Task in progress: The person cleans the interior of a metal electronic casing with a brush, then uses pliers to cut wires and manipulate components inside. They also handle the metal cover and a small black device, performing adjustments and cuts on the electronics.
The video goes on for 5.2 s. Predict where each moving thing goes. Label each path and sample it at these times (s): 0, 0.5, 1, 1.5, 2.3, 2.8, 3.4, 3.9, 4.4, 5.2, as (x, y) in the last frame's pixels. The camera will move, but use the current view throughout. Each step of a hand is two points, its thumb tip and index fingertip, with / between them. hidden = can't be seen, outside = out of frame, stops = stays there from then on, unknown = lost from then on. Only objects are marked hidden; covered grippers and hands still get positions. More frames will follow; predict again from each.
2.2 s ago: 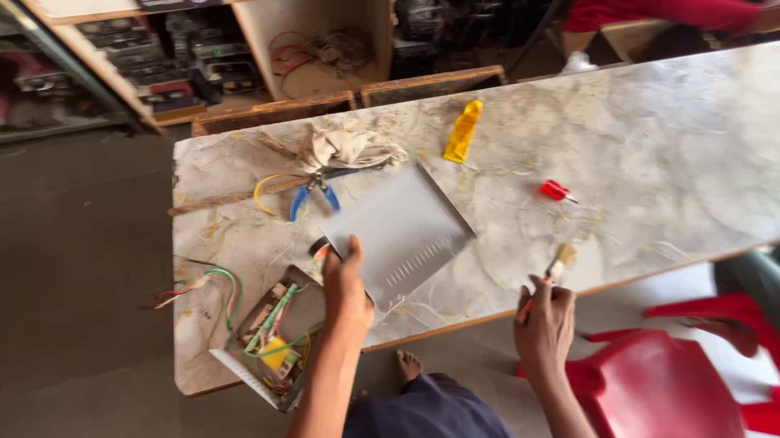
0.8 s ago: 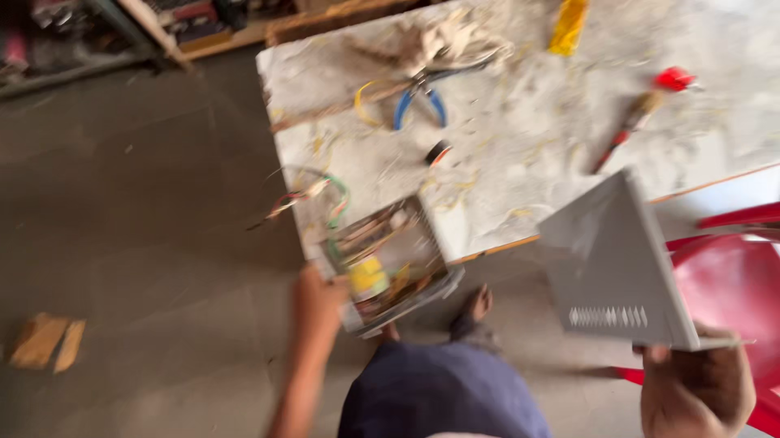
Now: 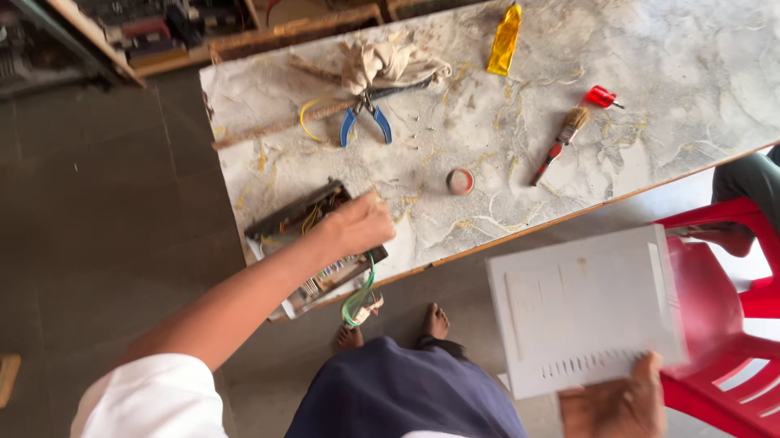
grey vented metal cover: (585, 310) (415, 317) (372, 324) (367, 309) (364, 308) (328, 261) (324, 257) (329, 254) (341, 265) (389, 315)
left hand: (376, 228)/(372, 233) (374, 348)/(376, 333) (331, 352)/(326, 346) (339, 338)/(329, 337) (337, 335)/(327, 337) (310, 281)/(267, 271) (273, 266)/(270, 274) (286, 245)/(282, 273) (289, 275)/(301, 301) (346, 355)/(321, 354)
right hand: (652, 357)/(624, 310) (442, 309)/(442, 269) (438, 310)/(414, 297) (415, 292)/(412, 283) (413, 291)/(412, 282) (382, 254)/(383, 233) (358, 238)/(379, 232) (362, 226)/(368, 227) (380, 195)/(385, 216) (448, 292)/(458, 267)

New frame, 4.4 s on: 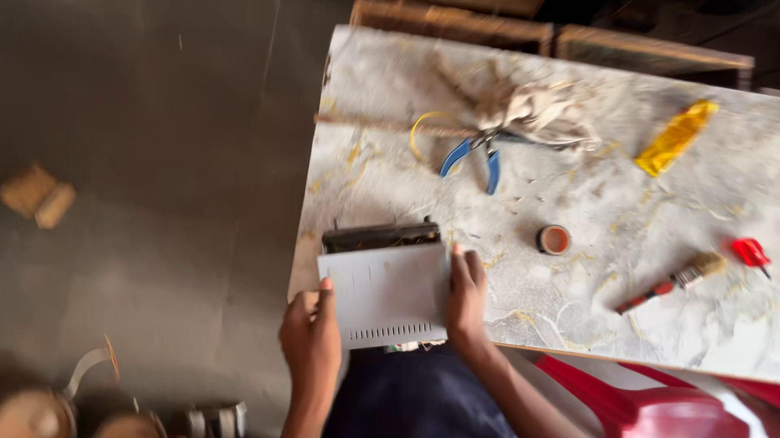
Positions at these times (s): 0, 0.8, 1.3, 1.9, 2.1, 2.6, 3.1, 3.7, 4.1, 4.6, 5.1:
grey vented metal cover: (386, 294) (400, 359) (412, 377) (403, 365) (406, 370) (412, 372) (408, 355) (429, 394) (437, 402) (456, 393) (607, 397)
open metal electronic casing with wires: (380, 238) (380, 238) (380, 238) (380, 238) (380, 238) (371, 249) (366, 238) (385, 273) (385, 281) stops
left hand: (333, 283)/(331, 306) (353, 396)/(329, 375) (347, 421)/(341, 399) (354, 420)/(331, 402) (355, 427)/(333, 408) outside/(336, 426) (366, 420)/(337, 403) outside outside (400, 408)/(374, 381) (488, 319)/(467, 299)
right hand: (458, 245)/(452, 265) (479, 382)/(502, 364) (478, 383)/(496, 357) (470, 372)/(487, 349) (470, 372)/(487, 350) (471, 368)/(486, 346) (476, 358)/(484, 349) (473, 384)/(486, 369) (487, 399)/(492, 382) (519, 431)/(522, 416) outside

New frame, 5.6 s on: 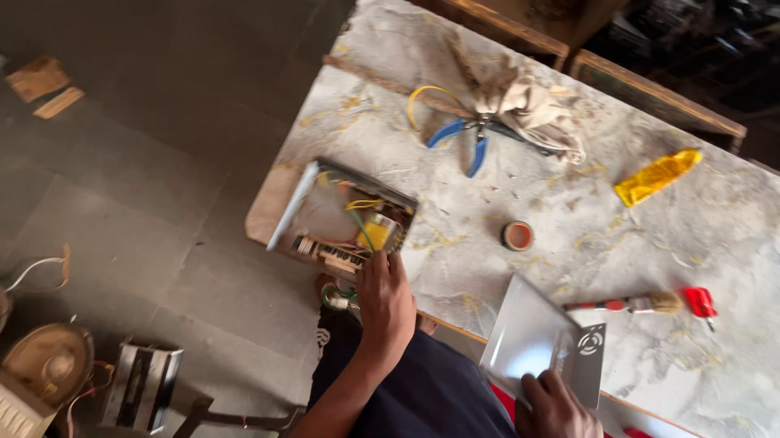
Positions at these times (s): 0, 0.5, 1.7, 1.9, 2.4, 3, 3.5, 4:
grey vented metal cover: (542, 341) (539, 302) (522, 300) stops
open metal electronic casing with wires: (345, 219) (333, 226) (332, 227) (332, 230) (336, 231) (340, 234) stops
left hand: (396, 280)/(392, 256) (306, 281)/(315, 276) (328, 243)/(324, 240) (260, 252)/(255, 252) (254, 255)/(251, 255) (286, 241)/(280, 234) (305, 240)/(296, 243) (311, 253)/(303, 252)
right hand: (523, 404)/(526, 380) (497, 347)/(514, 339) (401, 209)/(402, 191) (404, 202)/(397, 188) (408, 200)/(405, 191) (410, 275)/(401, 300) (395, 277)/(397, 290) (401, 275)/(406, 288)

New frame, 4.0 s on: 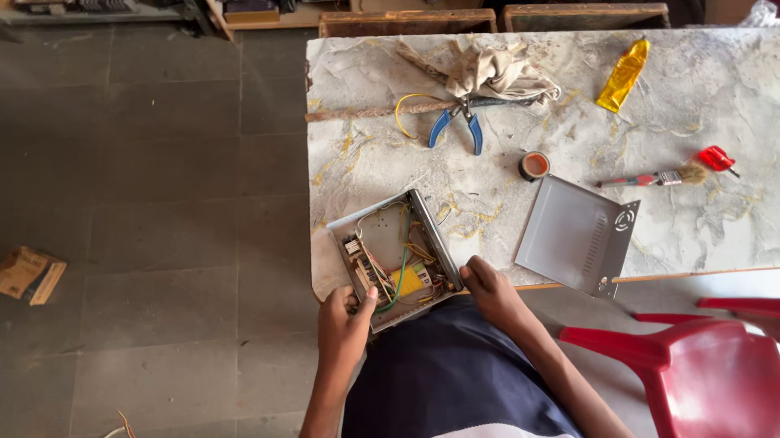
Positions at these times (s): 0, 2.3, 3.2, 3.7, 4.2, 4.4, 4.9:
open metal electronic casing with wires: (395, 259) (258, 140) outside outside outside outside outside
left hand: (375, 288)/(363, 292) (270, 152)/(270, 144) outside outside outside outside outside
right hand: (459, 267)/(468, 276) (346, 205)/(360, 218) outside outside outside outside outside

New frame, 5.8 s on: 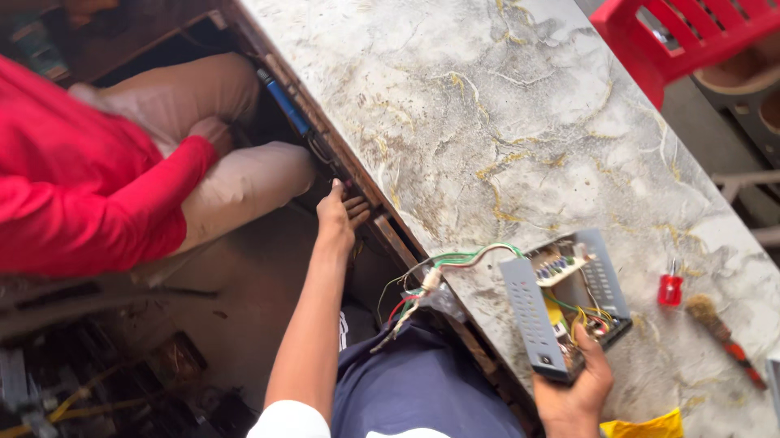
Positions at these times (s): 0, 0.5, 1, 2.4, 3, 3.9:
open metal electronic casing with wires: (564, 304) (586, 353) (582, 364) (558, 339) (517, 306) (513, 302)
red-handled pliers: hidden hidden (285, 151) (419, 345) outside (506, 436)
wooden tool drawer: (311, 131) (313, 143) (287, 168) stops
left hand: (337, 171)/(354, 184) (337, 178)/(343, 188) (266, 239)/(263, 238) (405, 347)/(403, 359) (539, 392)/(562, 384) (525, 390)/(557, 384)
right hand: (583, 331)/(574, 315) (596, 376)/(598, 364) (577, 385)/(558, 365) (468, 412)/(470, 354) outside outside/(490, 434)

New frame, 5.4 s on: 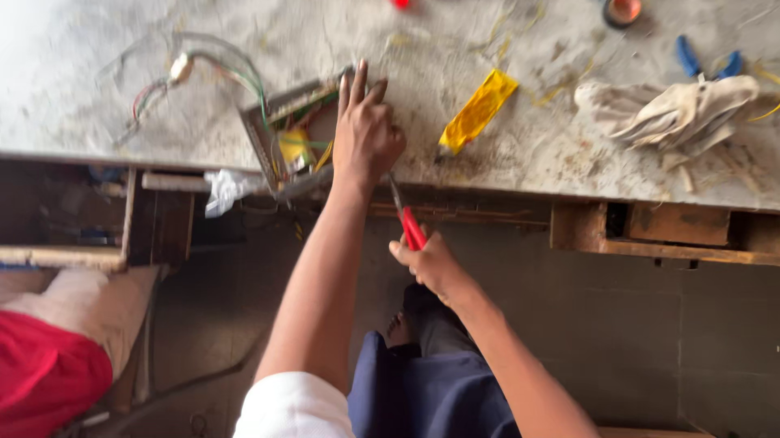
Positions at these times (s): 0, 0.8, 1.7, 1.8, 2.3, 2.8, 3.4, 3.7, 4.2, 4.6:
red-handled pliers: (407, 219) (558, 343) (454, 232) (431, 228) (417, 212) (406, 203) stops
left hand: (394, 124)/(392, 122) (385, 99)/(382, 96) (372, 177)/(357, 133) (376, 182)/(363, 140) (372, 166)/(368, 149) (372, 168)/(369, 133) (387, 164)/(376, 113) stops
right hand: (380, 240)/(400, 244) (540, 329)/(535, 323) (464, 261)/(447, 236) (442, 253)/(426, 236) (421, 233)/(402, 233) (407, 223)/(387, 223) (395, 219)/(373, 212) (397, 218)/(373, 210) (395, 217)/(371, 208) (394, 215)/(367, 207)

